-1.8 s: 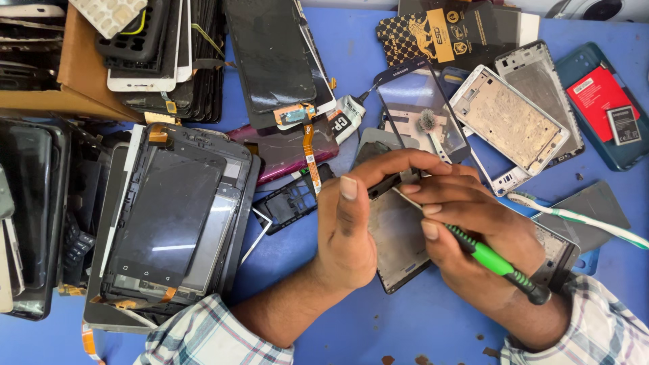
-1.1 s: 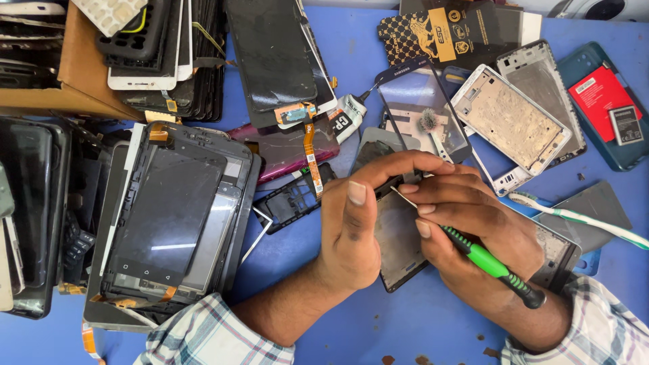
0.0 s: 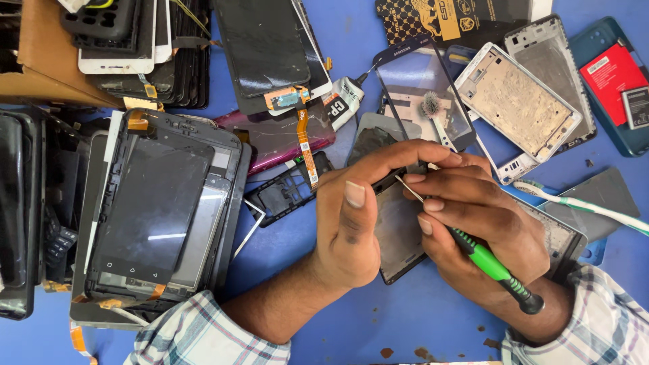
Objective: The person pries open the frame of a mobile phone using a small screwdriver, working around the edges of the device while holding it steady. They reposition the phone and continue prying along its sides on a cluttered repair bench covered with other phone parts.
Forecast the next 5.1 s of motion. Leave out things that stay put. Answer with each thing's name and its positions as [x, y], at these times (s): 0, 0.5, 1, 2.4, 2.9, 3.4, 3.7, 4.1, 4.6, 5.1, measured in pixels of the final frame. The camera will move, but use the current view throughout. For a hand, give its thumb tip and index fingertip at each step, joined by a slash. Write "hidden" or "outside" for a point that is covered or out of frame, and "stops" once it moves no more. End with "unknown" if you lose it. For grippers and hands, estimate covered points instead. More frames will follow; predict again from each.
green and black screwdriver: [473, 249] [480, 245] [485, 246] [494, 242] [536, 247] [561, 300] [585, 356] [572, 336] [496, 322] outside
black phone frame with metal plate: [400, 223] [400, 224] [401, 224] [399, 222] [400, 229] [395, 283] [382, 344] [395, 326] [408, 271] [586, 223]
left hand: [344, 187]/[438, 155] [345, 184]/[437, 156] [349, 183]/[435, 160] [351, 180]/[427, 143] [336, 162]/[390, 121] [310, 194]/[394, 149] [285, 284]/[361, 168] [290, 261]/[382, 164] [325, 226]/[346, 142] [278, 259]/[397, 148]
right hand: [418, 210]/[444, 204] [428, 213]/[446, 199] [433, 212]/[441, 198] [450, 205]/[455, 190] [533, 249]/[494, 184] [544, 268]/[517, 204] [560, 341]/[584, 217] [545, 328]/[517, 220] [408, 317]/[427, 241] outside/[553, 189]

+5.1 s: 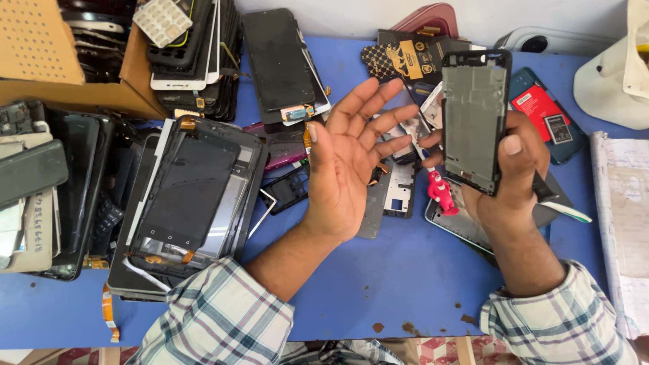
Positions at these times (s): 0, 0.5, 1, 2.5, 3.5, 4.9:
green and black screwdriver: [533, 180] [546, 178] [555, 183] [453, 171] [473, 179] [484, 179]
black phone frame with metal plate: [474, 121] [470, 130] [480, 131] [409, 128] [402, 165] [407, 173]
left hand: [311, 127]/[373, 89] [346, 117]/[388, 100] [371, 146]/[383, 90] [381, 132]/[397, 119] [381, 133]/[389, 148] [393, 140]/[392, 156]
right hand: [516, 146]/[463, 116] [532, 139]/[447, 108] [542, 141]/[455, 106] [400, 172]/[430, 127] [443, 152]/[451, 136] [466, 151]/[459, 137]

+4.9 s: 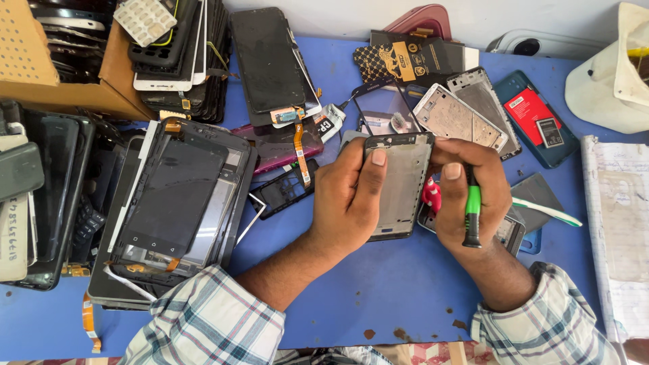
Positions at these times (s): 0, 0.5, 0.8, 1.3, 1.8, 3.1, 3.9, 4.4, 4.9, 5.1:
green and black screwdriver: [474, 193] [467, 195] [468, 197] [468, 190] [504, 182] [444, 210] [447, 212] [451, 208] stops
left hand: [381, 152]/[380, 167] [378, 154]/[377, 170] [378, 153]/[378, 170] [381, 149]/[380, 168] [381, 149]/[385, 147] [391, 157]/[395, 140] [389, 160]/[392, 146] [386, 155]/[397, 138] [381, 156]/[402, 135] [383, 156]/[402, 136]
right hand: [456, 164]/[449, 148] [440, 162]/[448, 150] [440, 164]/[448, 152] [441, 159]/[449, 143] [505, 169]/[488, 134] [405, 190]/[416, 172] [410, 183]/[419, 173] [412, 186]/[422, 170] [411, 183]/[421, 168] [413, 180]/[422, 167]

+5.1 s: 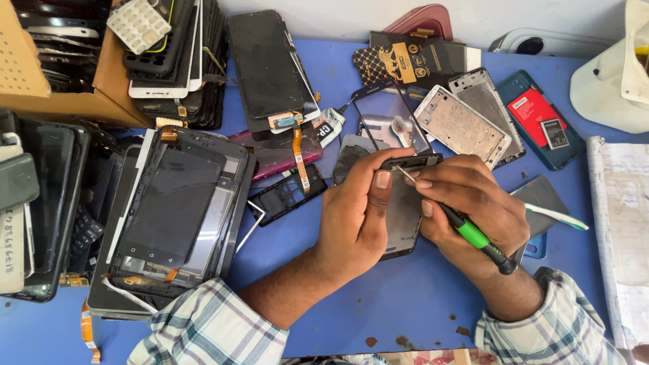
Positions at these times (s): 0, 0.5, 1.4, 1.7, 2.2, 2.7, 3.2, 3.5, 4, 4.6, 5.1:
green and black screwdriver: [460, 224] [465, 224] [445, 221] [449, 218] [453, 220] [458, 219] [459, 217] [461, 214] stops
left hand: [387, 172]/[406, 150] [389, 174]/[406, 151] [380, 159]/[394, 143] [393, 165]/[398, 143] [401, 171]/[405, 149] [395, 167]/[405, 148] stops

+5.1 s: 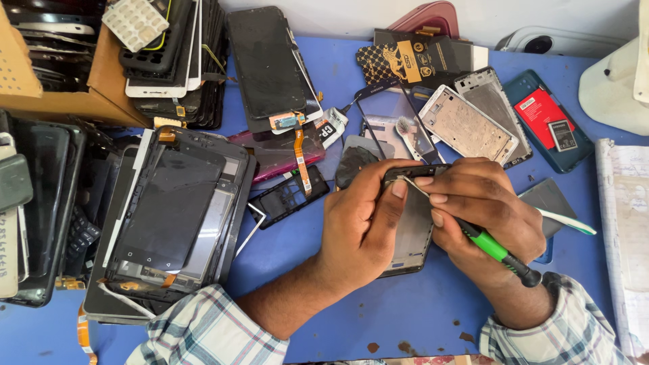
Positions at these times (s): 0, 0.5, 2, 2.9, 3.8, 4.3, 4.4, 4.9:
right hand: [428, 203]/[443, 200] [423, 196]/[441, 192] [422, 194]/[435, 189] [427, 196]/[440, 190] [427, 197]/[442, 192] [424, 191]/[440, 189] stops

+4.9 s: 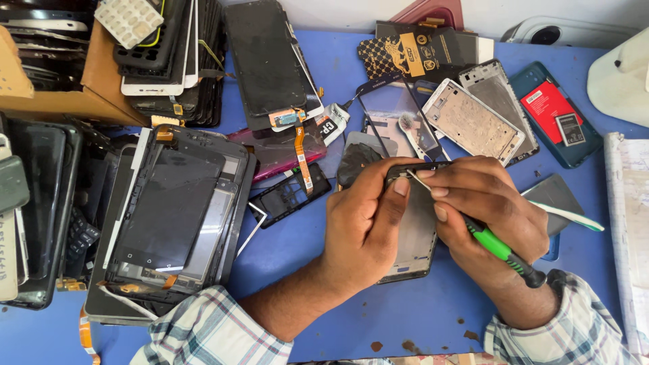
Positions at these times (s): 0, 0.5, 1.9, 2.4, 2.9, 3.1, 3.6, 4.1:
green and black screwdriver: [480, 233] [485, 236] [474, 228] [473, 229] [474, 227] [477, 228] [472, 225] [484, 219]
right hand: [430, 193]/[446, 191] [434, 201]/[449, 195] [423, 191]/[439, 186] [423, 191]/[438, 188] [424, 188]/[437, 185] [428, 191]/[442, 186] [426, 187]/[441, 184] [441, 181]/[448, 180]

